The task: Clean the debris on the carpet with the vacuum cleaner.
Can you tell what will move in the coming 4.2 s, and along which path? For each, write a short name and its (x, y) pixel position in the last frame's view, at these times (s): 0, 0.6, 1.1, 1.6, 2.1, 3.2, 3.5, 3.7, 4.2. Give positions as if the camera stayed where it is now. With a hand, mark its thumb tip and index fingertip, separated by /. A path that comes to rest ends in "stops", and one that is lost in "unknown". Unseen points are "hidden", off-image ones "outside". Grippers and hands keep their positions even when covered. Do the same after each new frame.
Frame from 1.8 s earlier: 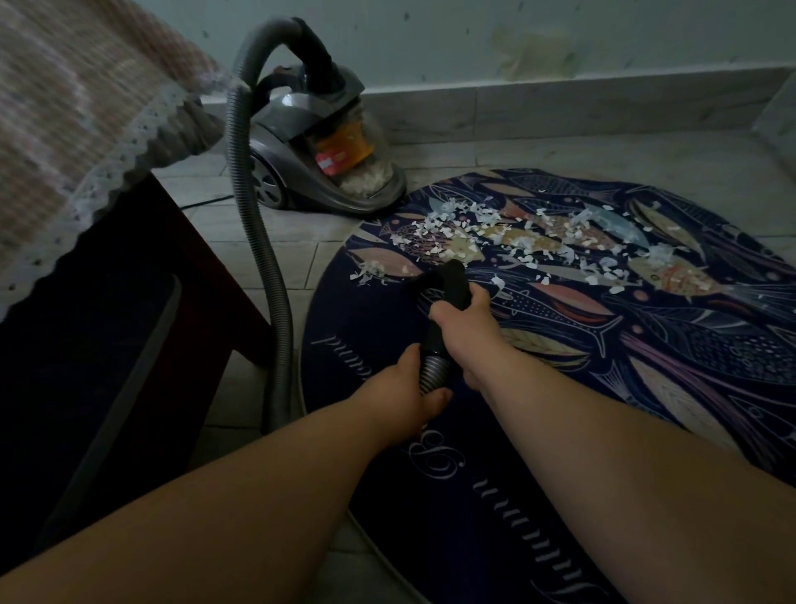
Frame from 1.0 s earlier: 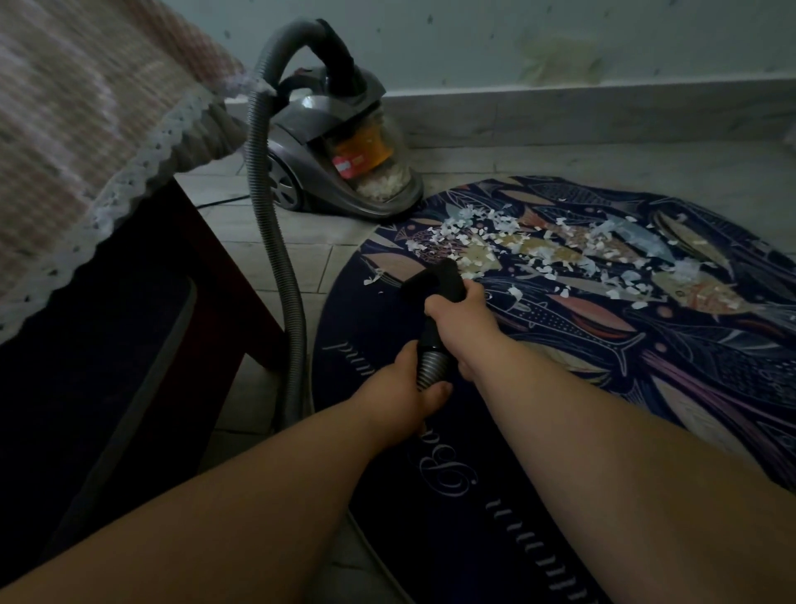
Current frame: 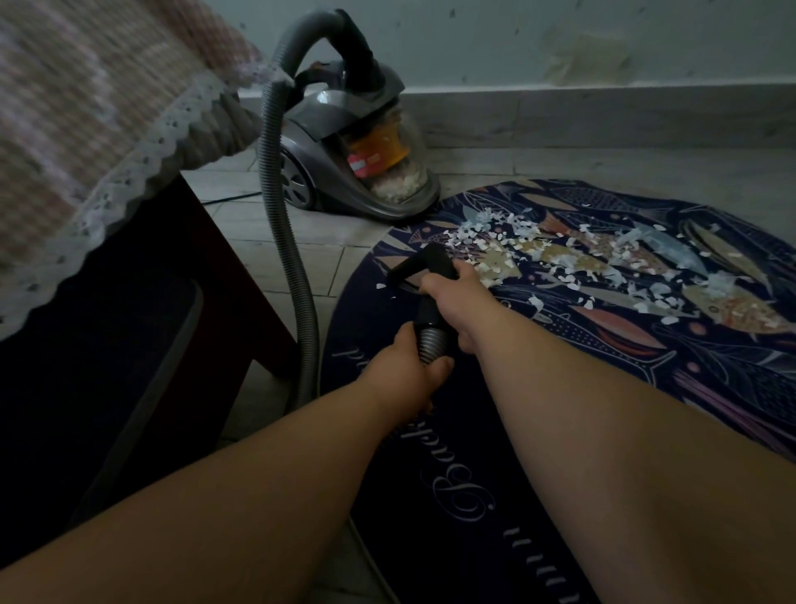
black vacuum nozzle with grey hose: (432, 296) (429, 311) (422, 305) (453, 312) (442, 333) (566, 412) (740, 405) outside (775, 407)
left hand: (450, 358)/(421, 326) (452, 376)/(425, 345) (444, 366)/(417, 334) (470, 375)/(445, 338) (465, 405)/(436, 366) (593, 560)/(535, 441) outside/(690, 448) outside outside/(690, 420)
right hand: (420, 286)/(445, 263) (418, 306)/(439, 273) (411, 295)/(429, 267) (442, 298)/(462, 273) (429, 321)/(447, 289) (542, 388)/(582, 341) (694, 379)/(763, 311) outside (736, 359)/outside

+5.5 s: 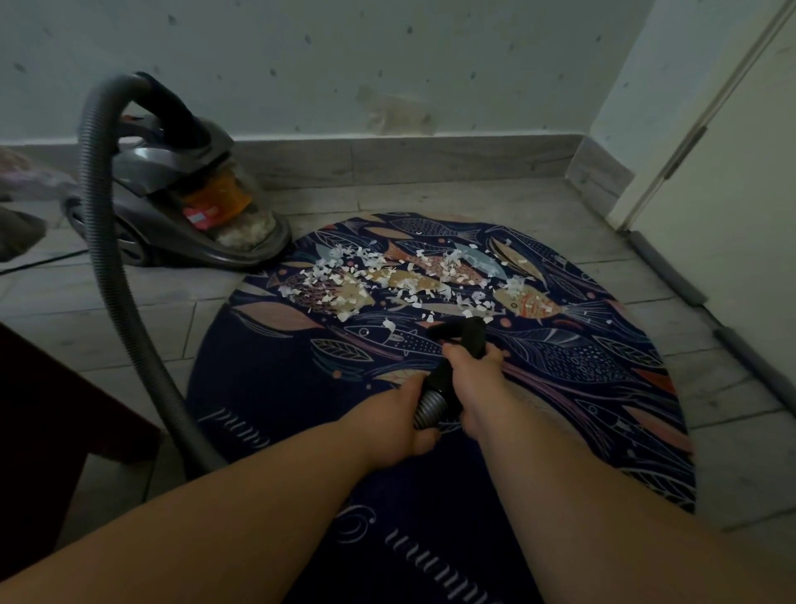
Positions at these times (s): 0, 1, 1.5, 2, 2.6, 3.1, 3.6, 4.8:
black vacuum nozzle with grey hose: (453, 361) (386, 362) (426, 360) (379, 358) (398, 360) (397, 360) (447, 361) (428, 348)
left hand: (439, 431)/(430, 367) (383, 436)/(362, 365) (418, 428)/(403, 367) (383, 429)/(362, 374) (401, 428)/(381, 373) (396, 426)/(378, 372) (443, 428)/(432, 367) (427, 416)/(411, 343)
right hand: (442, 348)/(476, 343) (380, 352)/(408, 343) (412, 353)/(442, 342) (372, 347)/(404, 333) (390, 346)/(419, 333) (390, 349)/(420, 337) (442, 352)/(471, 340) (421, 337)/(439, 326)

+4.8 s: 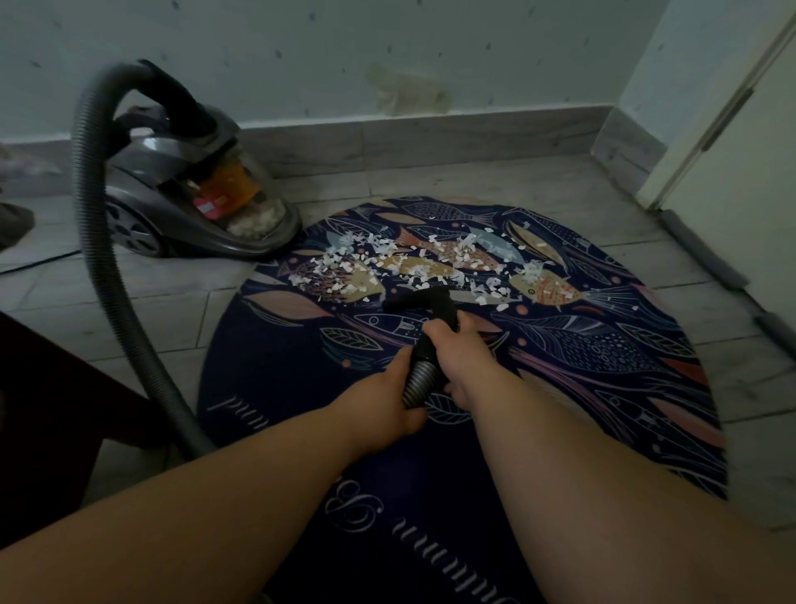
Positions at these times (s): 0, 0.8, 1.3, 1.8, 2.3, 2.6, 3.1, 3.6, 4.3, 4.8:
black vacuum nozzle with grey hose: (433, 338) (506, 358) (576, 382) (594, 376) (573, 352) (532, 337) (561, 342) (624, 351) (701, 355) (688, 339)
left hand: (430, 408)/(414, 332) (497, 435)/(481, 352) (563, 464)/(547, 375) (582, 453)/(567, 370) (567, 423)/(546, 345) (530, 405)/(512, 332) (562, 415)/(540, 336) (616, 420)/(598, 344) (672, 417)/(666, 345) (663, 400)/(655, 332)
right hand: (426, 326)/(446, 314) (497, 342)/(534, 332) (567, 369)/(610, 359) (588, 363)/(629, 352) (564, 337)/(602, 327) (528, 323)/(560, 312) (560, 328)/(594, 317) (624, 340)/(667, 335) (702, 342)/(746, 345) (686, 327)/(723, 323)

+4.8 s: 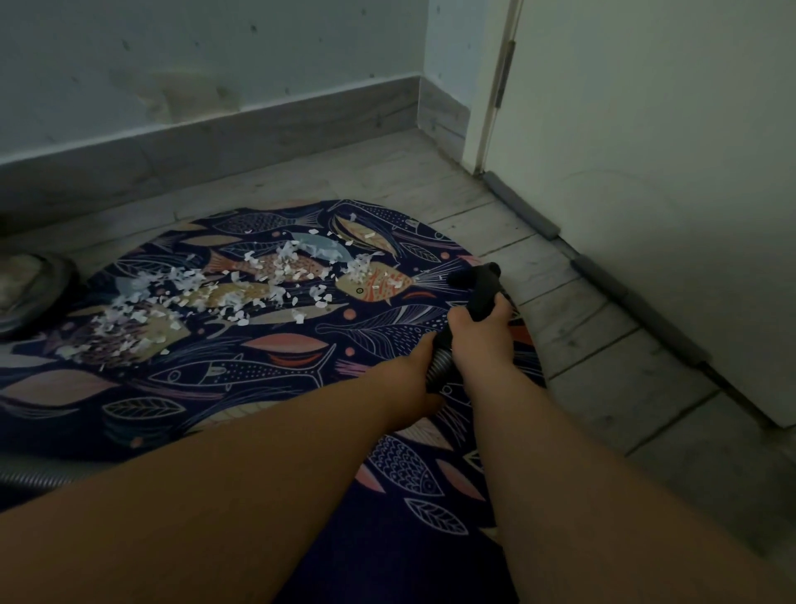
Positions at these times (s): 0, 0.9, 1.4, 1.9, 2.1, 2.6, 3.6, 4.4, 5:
black vacuum nozzle with grey hose: (463, 321) (398, 321) (421, 324) (426, 311) (419, 308) (400, 312) (314, 339) (301, 355) (314, 351)
left hand: (443, 398)/(432, 321) (402, 400)/(375, 326) (413, 401)/(392, 325) (413, 385)/(396, 313) (409, 380)/(391, 310) (399, 389)/(372, 318) (327, 427)/(296, 352) (307, 447)/(280, 368) (310, 443)/(286, 360)
right hand: (458, 309)/(499, 292) (390, 305)/(424, 282) (421, 309)/(463, 289) (423, 298)/(464, 280) (413, 295)/(455, 275) (393, 297)/(432, 274) (304, 325)/(343, 293) (291, 338)/(334, 305) (307, 332)/(351, 301)

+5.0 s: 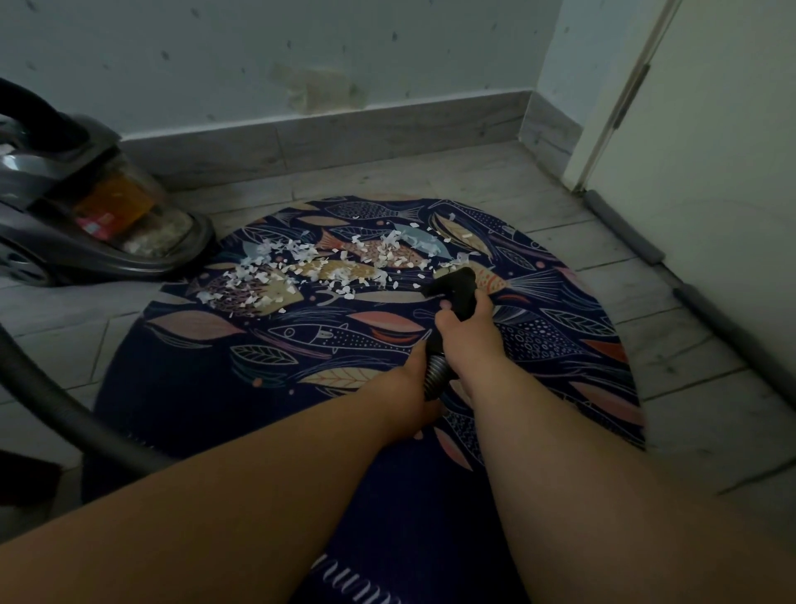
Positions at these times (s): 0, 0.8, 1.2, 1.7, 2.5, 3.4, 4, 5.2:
black vacuum nozzle with grey hose: (448, 325) (391, 318) (370, 318) (355, 320) (317, 300) (491, 295) (225, 308) (500, 256)
left hand: (443, 403)/(423, 328) (393, 393)/(368, 323) (377, 392)/(348, 326) (360, 397)/(333, 330) (285, 436)/(272, 306) (469, 405)/(453, 299) outside/(150, 334) (493, 322)/(482, 252)
right hand: (443, 307)/(479, 287) (387, 303)/(415, 279) (366, 302)/(394, 278) (351, 304)/(380, 280) (307, 284)/(365, 250) (480, 275)/(533, 246) (194, 256)/(386, 165) (493, 241)/(533, 228)

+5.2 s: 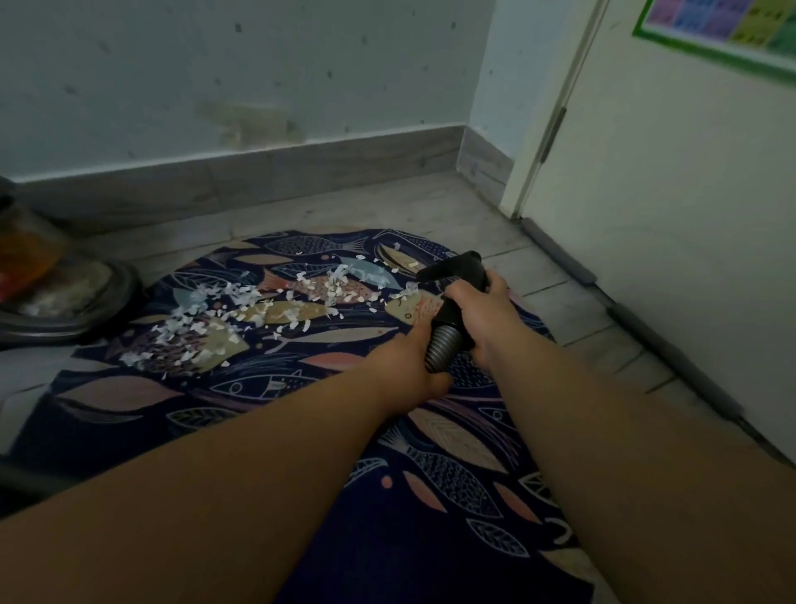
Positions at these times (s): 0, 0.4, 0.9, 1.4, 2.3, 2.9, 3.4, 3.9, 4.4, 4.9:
black vacuum nozzle with grey hose: (454, 304) (498, 303) (488, 303) (465, 306) (426, 320) (377, 334) (382, 331) (417, 325) (405, 318) (390, 319)
left hand: (454, 376)/(436, 302) (490, 360)/(476, 304) (486, 361)/(472, 307) (473, 367)/(448, 312) (437, 391)/(409, 331) (395, 410)/(365, 349) (398, 404)/(370, 350) (428, 392)/(401, 333) (413, 386)/(386, 332) (401, 387)/(380, 332)
right hand: (446, 289)/(481, 271) (494, 293)/(524, 282) (484, 291)/(509, 277) (457, 285)/(483, 275) (410, 309)/(435, 285) (358, 325)/(387, 295) (371, 319)/(395, 295) (409, 307)/(437, 287) (394, 302)/(423, 284) (382, 304)/(410, 284)

